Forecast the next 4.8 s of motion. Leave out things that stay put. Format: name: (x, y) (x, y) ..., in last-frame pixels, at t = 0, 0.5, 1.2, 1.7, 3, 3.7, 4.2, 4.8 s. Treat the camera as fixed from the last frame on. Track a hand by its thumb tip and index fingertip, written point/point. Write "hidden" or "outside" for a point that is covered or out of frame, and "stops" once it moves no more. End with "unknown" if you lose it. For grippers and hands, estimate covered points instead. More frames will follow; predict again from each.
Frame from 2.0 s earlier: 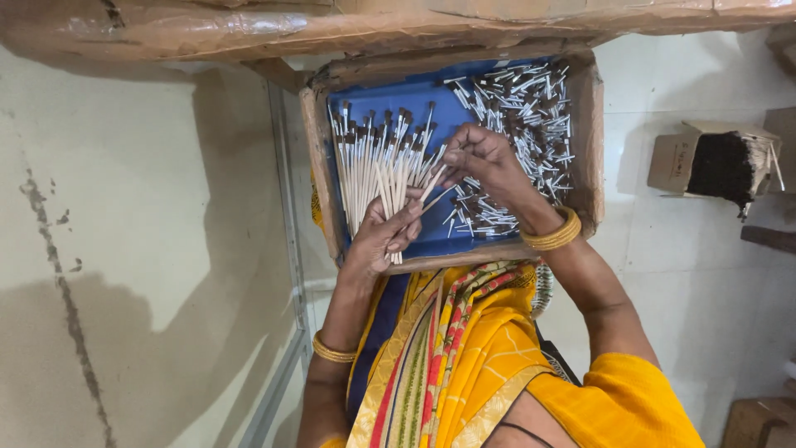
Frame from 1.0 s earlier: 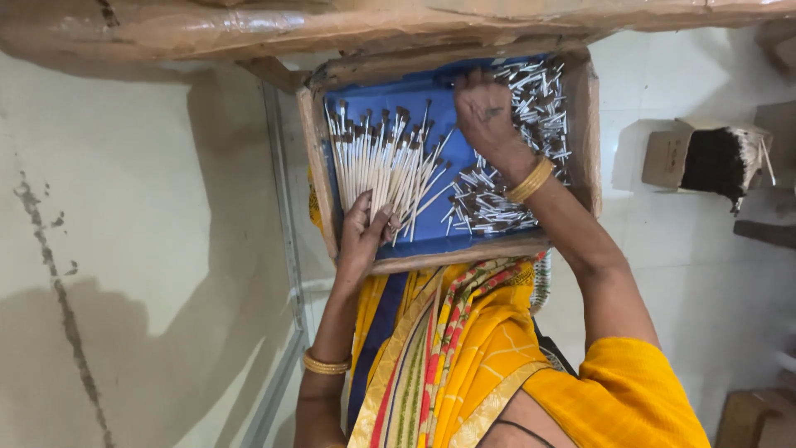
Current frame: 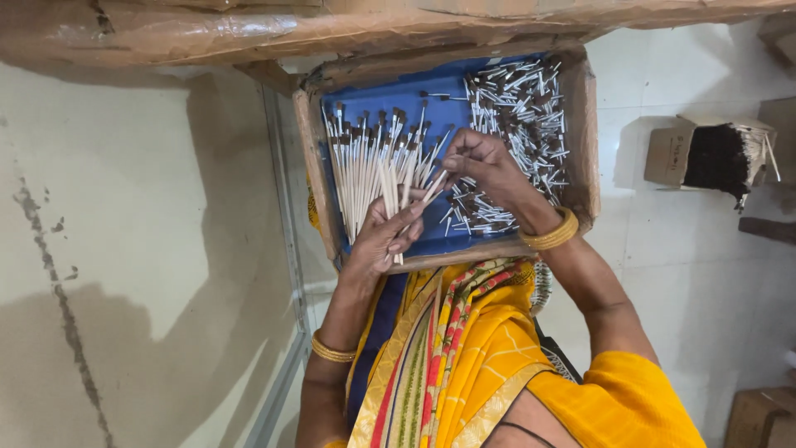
few thin wooden brush handles: (394, 205) (374, 207) (392, 204) (378, 204) (393, 202) (402, 197) (413, 198) (382, 201)
left hand: (417, 206)/(426, 197) (387, 211)/(390, 205) (408, 204)/(416, 193) (385, 210)/(389, 201) (387, 211)/(393, 189) (410, 204)/(413, 184) (424, 203)/(431, 193) (388, 211)/(387, 190)
right hand: (450, 155)/(451, 159) (439, 114)/(442, 96) (445, 148)/(445, 151) (452, 119)/(454, 100) (431, 139)/(437, 142) (480, 100)/(484, 94) (457, 149)/(458, 154) (449, 121)/(451, 112)

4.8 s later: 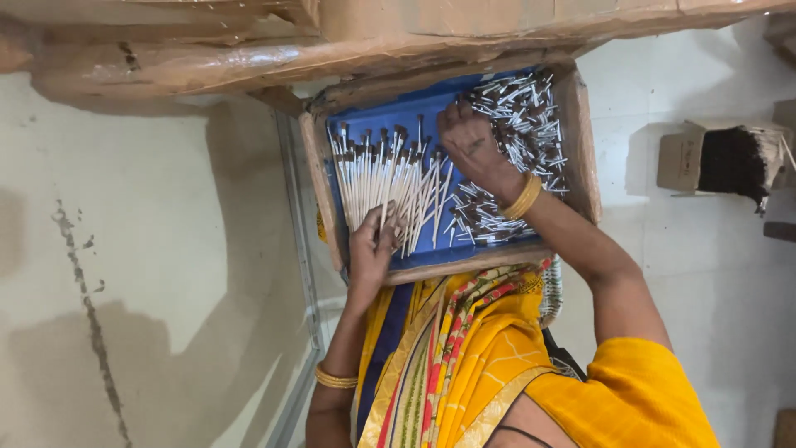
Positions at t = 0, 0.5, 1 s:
few thin wooden brush handles: (384, 212) (425, 199) (427, 198)
left hand: (391, 221)/(389, 201) (413, 211)/(424, 199) (417, 216)/(422, 200)
right hand: (447, 133)/(449, 124) (455, 146)/(453, 150) (446, 166)/(446, 172)

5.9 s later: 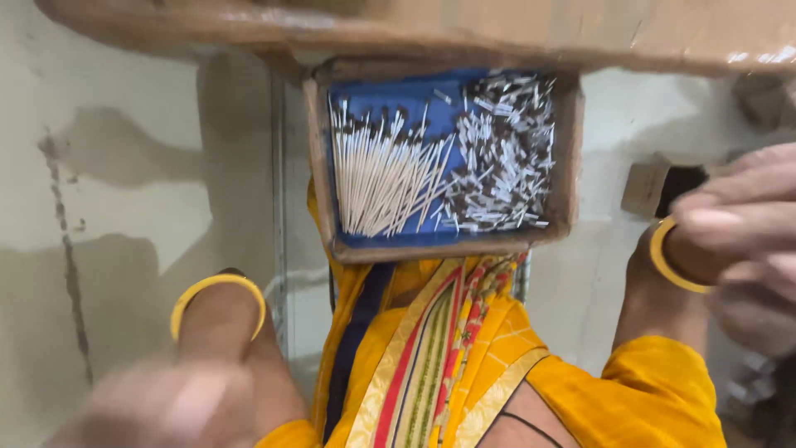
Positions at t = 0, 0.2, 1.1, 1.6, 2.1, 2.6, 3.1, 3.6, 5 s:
bunch of assembled paintbrushes: (383, 172) (383, 172) (376, 164) (377, 157) (385, 159) (388, 162) (387, 175) (403, 166) outside

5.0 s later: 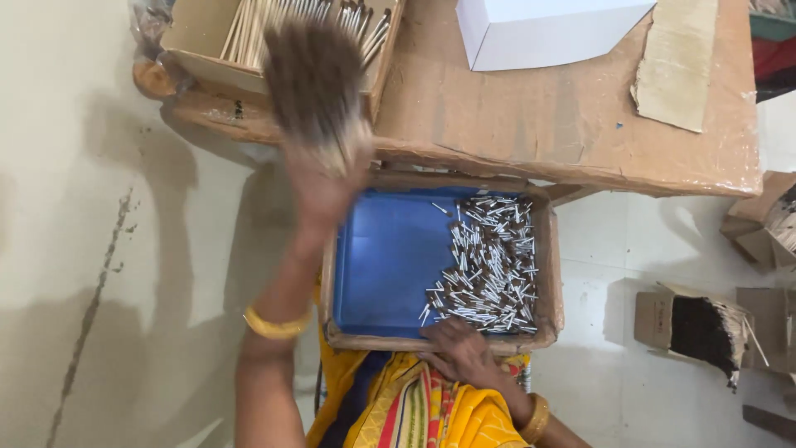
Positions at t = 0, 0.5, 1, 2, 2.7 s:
bunch of assembled paintbrushes: (318, 100) (314, 27) (349, 60) stops
left hand: (369, 131)/(352, 105) (335, 44)/(309, 23) (375, 36)/(363, 28) (492, 193)/(493, 203) (463, 19)/(467, 18)
right hand: (421, 353)/(424, 329) (412, 349)/(415, 324) (413, 355)/(415, 329) (439, 351)/(428, 332) (533, 118)/(549, 111)

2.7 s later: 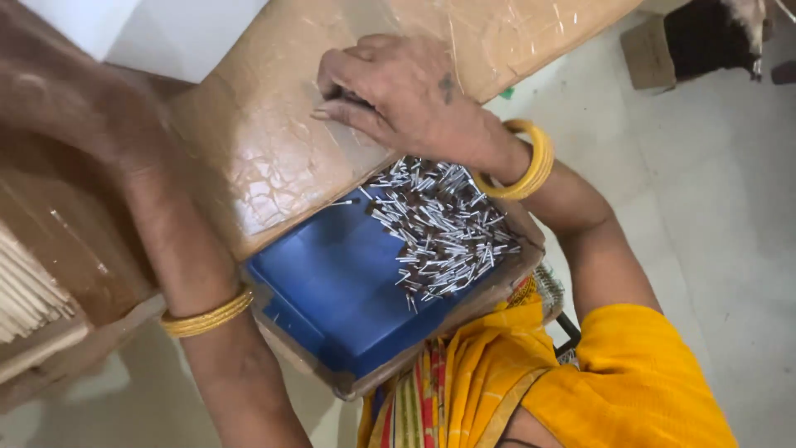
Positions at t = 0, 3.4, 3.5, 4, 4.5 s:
thick bundle of bare wooden handles: hidden hidden outside (283, 76) (348, 225)
left hand: (68, 54)/(83, 12) outside (34, 34)/outside (358, 115)/(185, 54) (412, 230)/(380, 177)
right hand: (326, 114)/(338, 89) outside outside (223, 126)/outside (308, 292)/(270, 253)

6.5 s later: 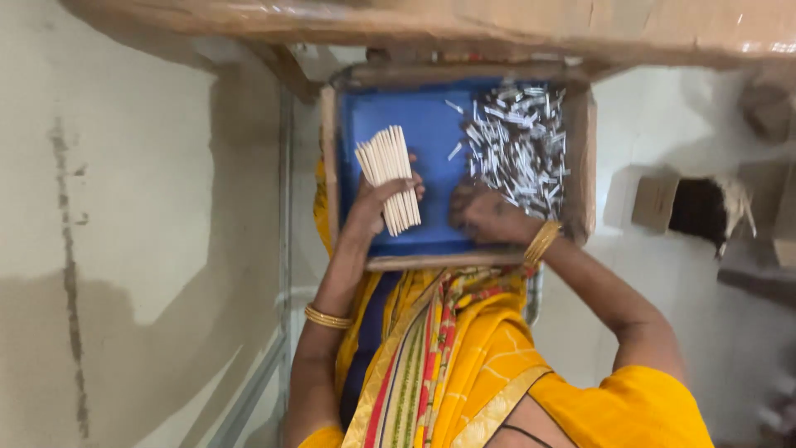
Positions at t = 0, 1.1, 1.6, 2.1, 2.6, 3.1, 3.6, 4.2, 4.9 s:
thick bundle of bare wooden handles: (391, 179) (404, 185) (410, 186) (407, 183) (410, 185) (402, 187) (398, 191) (404, 205) (402, 203)
small bunch of bare wooden handles: hidden (436, 182) (458, 176) (465, 175) (469, 177) (454, 225) (450, 226) (458, 187) (445, 235)
left hand: (411, 182)/(412, 158) (424, 193)/(422, 172) (432, 197)/(432, 173) (427, 190)/(425, 174) (430, 191)/(429, 170) (419, 190)/(417, 173) (418, 194)/(414, 178) (430, 211)/(425, 191) (420, 202)/(419, 188)
right hand: (467, 233)/(458, 224) (439, 176)/(435, 173) (432, 177)/(436, 173) (471, 160)/(462, 159) (464, 162)/(460, 165) (447, 212)/(427, 199) (439, 215)/(422, 206) (429, 194)/(434, 198) (445, 228)/(424, 216)

